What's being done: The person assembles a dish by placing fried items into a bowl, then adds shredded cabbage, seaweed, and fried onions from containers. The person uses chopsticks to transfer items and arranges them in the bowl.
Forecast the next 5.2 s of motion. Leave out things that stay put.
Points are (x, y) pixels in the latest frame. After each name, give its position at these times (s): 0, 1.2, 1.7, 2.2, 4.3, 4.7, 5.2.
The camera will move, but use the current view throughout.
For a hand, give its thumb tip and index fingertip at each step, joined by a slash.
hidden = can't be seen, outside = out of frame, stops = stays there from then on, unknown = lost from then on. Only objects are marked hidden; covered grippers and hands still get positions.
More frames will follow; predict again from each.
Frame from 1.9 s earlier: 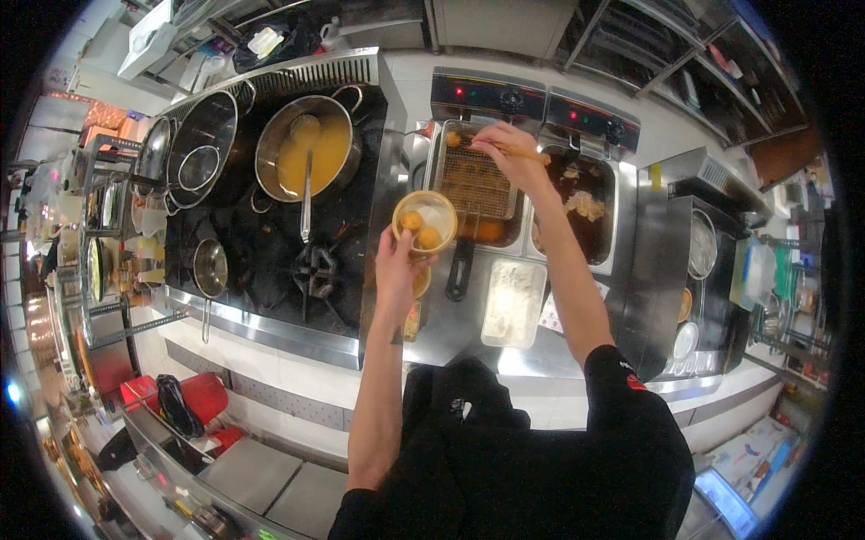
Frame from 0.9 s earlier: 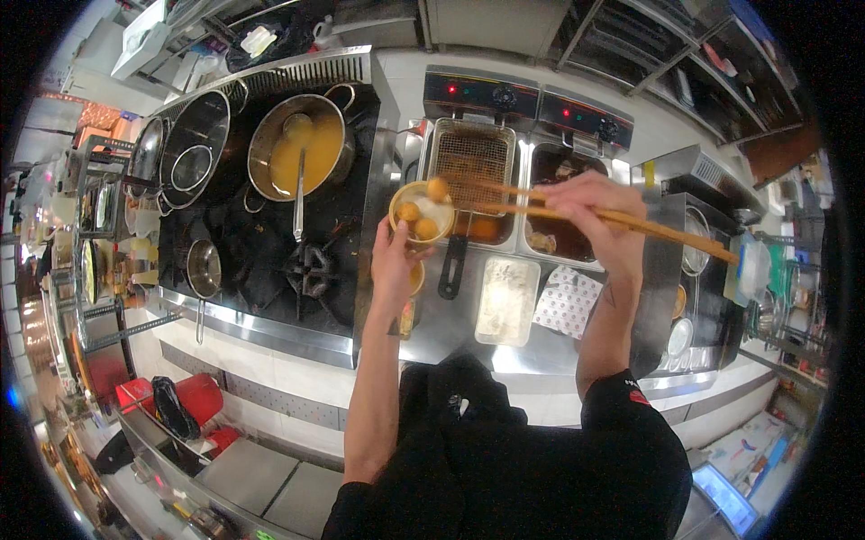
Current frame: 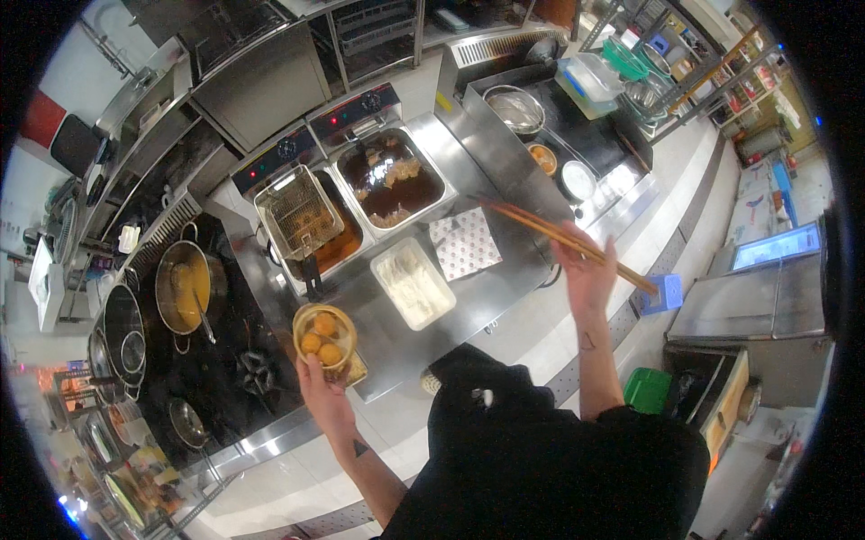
small round wooden bowl of fried balls: (324, 335) (495, 334) (481, 351) (427, 397) (413, 399) (413, 391) (410, 378)
long wooden chopsticks: (570, 242) (530, 166) (531, 158) stops
golden fried ball: (326, 324) (483, 323) (471, 341) (417, 386) (405, 388) (407, 378) (402, 366)
wire fryer basket with black handle: (299, 213) (299, 213) (299, 213) (299, 213) (391, 186) stops
left hand: (308, 357)/(307, 340) (491, 355)/(475, 346) (479, 372)/(464, 361) (425, 417)/(412, 405) (408, 418)/(397, 408) (409, 410)/(397, 399) (403, 398)/(393, 385)
right hand: (613, 235)/(572, 226) (529, 166)/(524, 160) (548, 169)/(534, 143) (317, 262)/(315, 284) (430, 225)/(425, 231) (425, 228)/(424, 242) (526, 235)/(523, 239)

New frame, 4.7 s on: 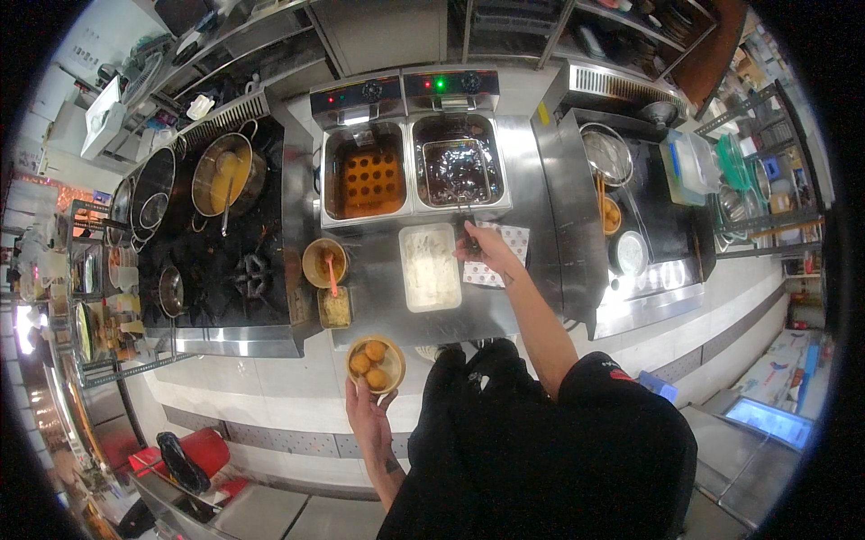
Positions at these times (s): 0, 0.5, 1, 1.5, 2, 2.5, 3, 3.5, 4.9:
small round wooden bowl of fried balls: (374, 364) (385, 352) (469, 332) (510, 355) (457, 427) outside (243, 530) (156, 477) (66, 350)
small round wooden bowl of fried balls: (610, 215) (610, 215) (597, 216) (623, 216) (591, 245) (313, 429) (213, 458) (142, 427) (79, 310)
golden fried ball: (376, 350) (379, 337) (442, 316) (483, 341) (451, 396) (314, 520) (244, 519) (159, 468) (73, 346)
left hand: (360, 379)/(357, 363) (361, 366)/(360, 350) (425, 349)/(418, 331) (472, 374)/(461, 357) (437, 435)/(430, 413) (324, 535)/(319, 521) (254, 531)/(256, 523) (166, 482)/(168, 476) (70, 352)/(73, 349)
right hand: (468, 223)/(460, 235) (556, 279)/(552, 281) (605, 220)/(607, 218) (630, 219)/(629, 218) (606, 237)/(603, 228) (320, 417)/(317, 409) (210, 445)/(210, 441) (142, 416)/(144, 414) (85, 307)/(87, 304)

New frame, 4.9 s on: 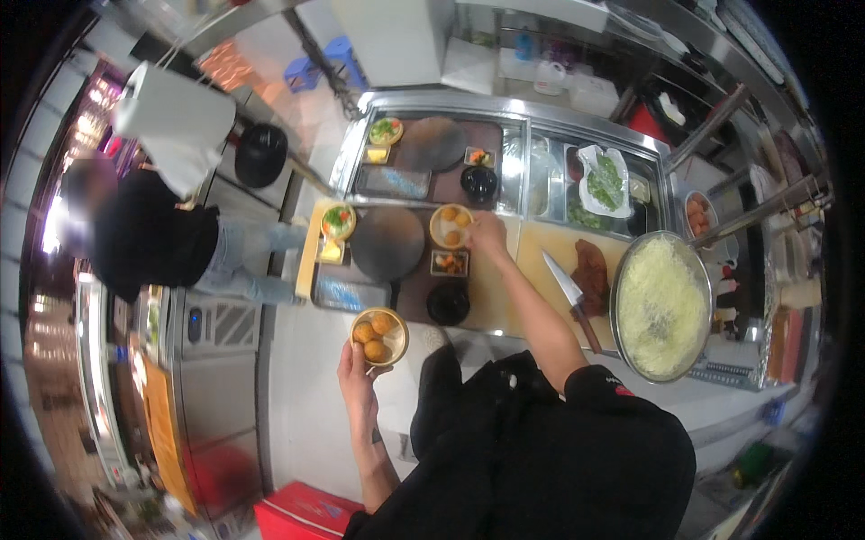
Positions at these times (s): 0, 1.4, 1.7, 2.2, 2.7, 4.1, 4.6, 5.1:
small round wooden bowl of fried balls: (378, 337) (484, 142) stops
squeeze bottle of brown sauce: hidden hidden (735, 324) (685, 318) (731, 288) (506, 104) (492, 104) (490, 105)
left hand: (357, 342)/(365, 331) (472, 128)/(461, 135) (456, 114)/(452, 112) (486, 247)/(472, 232) (547, 276)/(550, 257) (381, 347)/(370, 334) (391, 388)/(384, 383) (383, 386)/(378, 382)
right hand: (470, 227)/(473, 223) (574, 422)/(576, 419) (706, 367)/(703, 359) (695, 293)/(700, 295) (727, 292)/(739, 293) (495, 101)/(527, 91) (479, 105)/(506, 91) (477, 108)/(501, 89)

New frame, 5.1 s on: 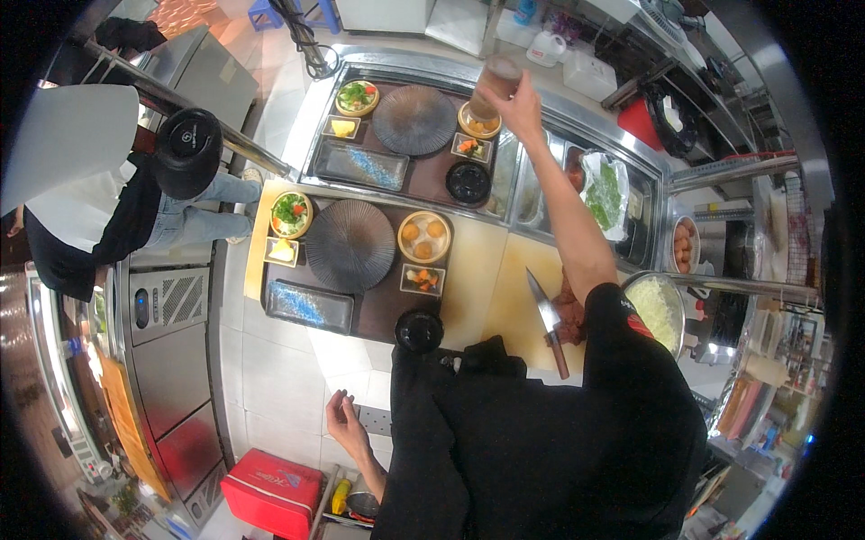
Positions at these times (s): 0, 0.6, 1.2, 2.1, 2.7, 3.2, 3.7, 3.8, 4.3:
squeeze bottle of brown sauce: (495, 88) (505, 77) (500, 90) (516, 85) (543, 118) (473, 196) (499, 232) (500, 236) (493, 224)
left hand: (345, 399)/(339, 392) (348, 398)/(342, 390) (348, 393)/(343, 385) (341, 392)/(336, 384) (344, 387)/(339, 379) (336, 382)/(331, 373) (422, 243)/(410, 217) (426, 243)/(414, 216) (415, 250)/(396, 218)
right hand: (479, 90)/(512, 70) (489, 75)/(522, 61) (487, 92)/(518, 77) (501, 87)/(532, 76) (562, 108)/(562, 114) (472, 193)/(504, 176) (518, 227)/(516, 222) (520, 231)/(517, 226) (502, 218)/(521, 212)

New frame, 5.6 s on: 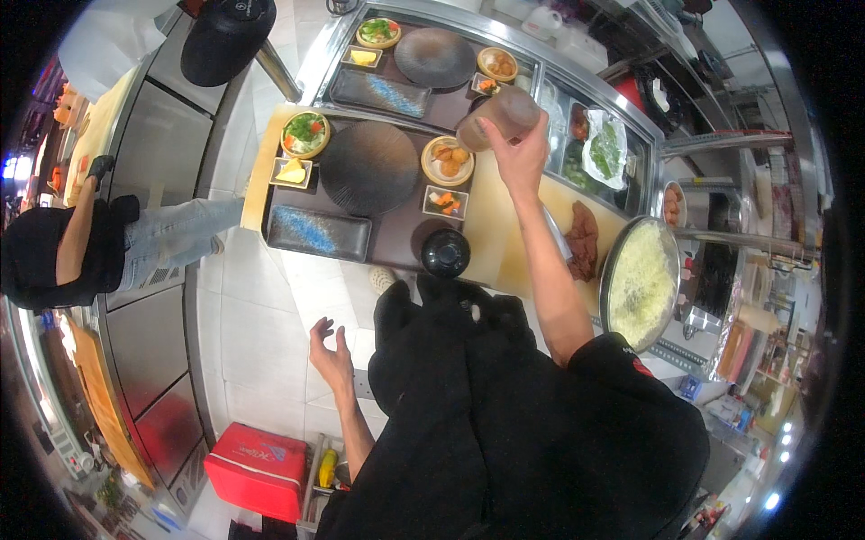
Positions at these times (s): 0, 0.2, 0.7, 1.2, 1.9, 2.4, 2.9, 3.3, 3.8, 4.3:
squeeze bottle of brown sauce: (497, 119) (484, 127) (487, 133) (489, 139) (490, 178) (684, 292) hidden hidden hidden hidden
left hand: (340, 329)/(325, 320) (340, 329)/(326, 320) (342, 328)/(328, 317) (343, 330)/(330, 319) (379, 287)/(360, 262) (676, 307)/(698, 276) (668, 271)/(674, 259) (671, 288)/(672, 279) (633, 302)/(634, 297) (648, 314)/(652, 309)
right hand: (479, 122)/(517, 106) (469, 129)/(507, 111) (472, 137)/(507, 119) (476, 141)/(512, 124) (538, 182)/(511, 173) (661, 335)/(638, 319) (642, 399)/(630, 389) (638, 387)/(627, 380) (644, 383)/(636, 374) (639, 389)/(631, 381)

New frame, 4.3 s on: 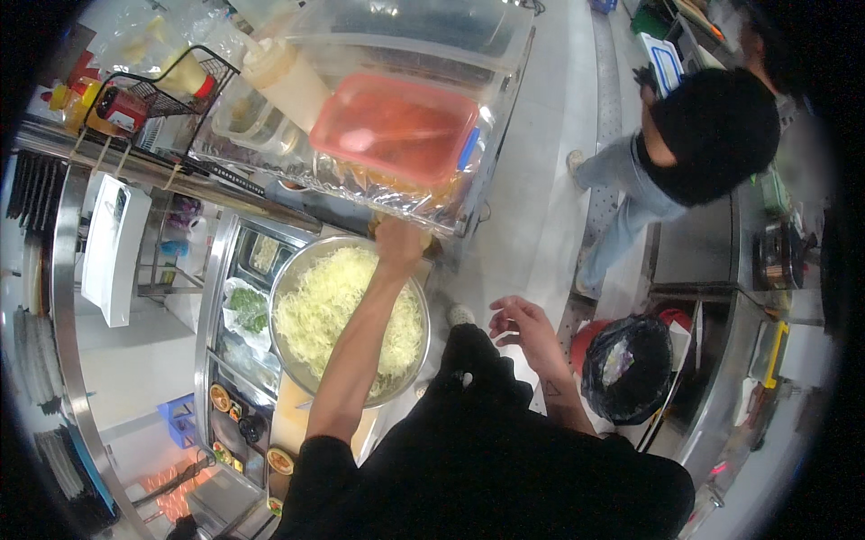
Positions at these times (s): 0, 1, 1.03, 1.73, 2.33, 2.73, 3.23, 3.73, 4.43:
squeeze bottle of mayonnaise with pink cap: hidden (298, 422) (291, 427) (243, 482) (231, 450) (238, 455) (249, 458) (249, 456) (222, 474)
left hand: (423, 224)/(419, 209) (256, 428)/(257, 410) (254, 429)/(255, 414) (236, 492)/(232, 478) (257, 498)/(252, 480) outside/(332, 524) (391, 531)/(392, 517) (393, 527)/(395, 513) (232, 502)/(236, 482)
right hand: (508, 299)/(493, 310) (302, 465)/(278, 428) (295, 469)/(266, 440) (269, 503)/(248, 487) (218, 460)/(212, 440) (235, 477)/(216, 458) (252, 479)/(229, 463) (251, 476)/(229, 460) (227, 500)/(194, 488)

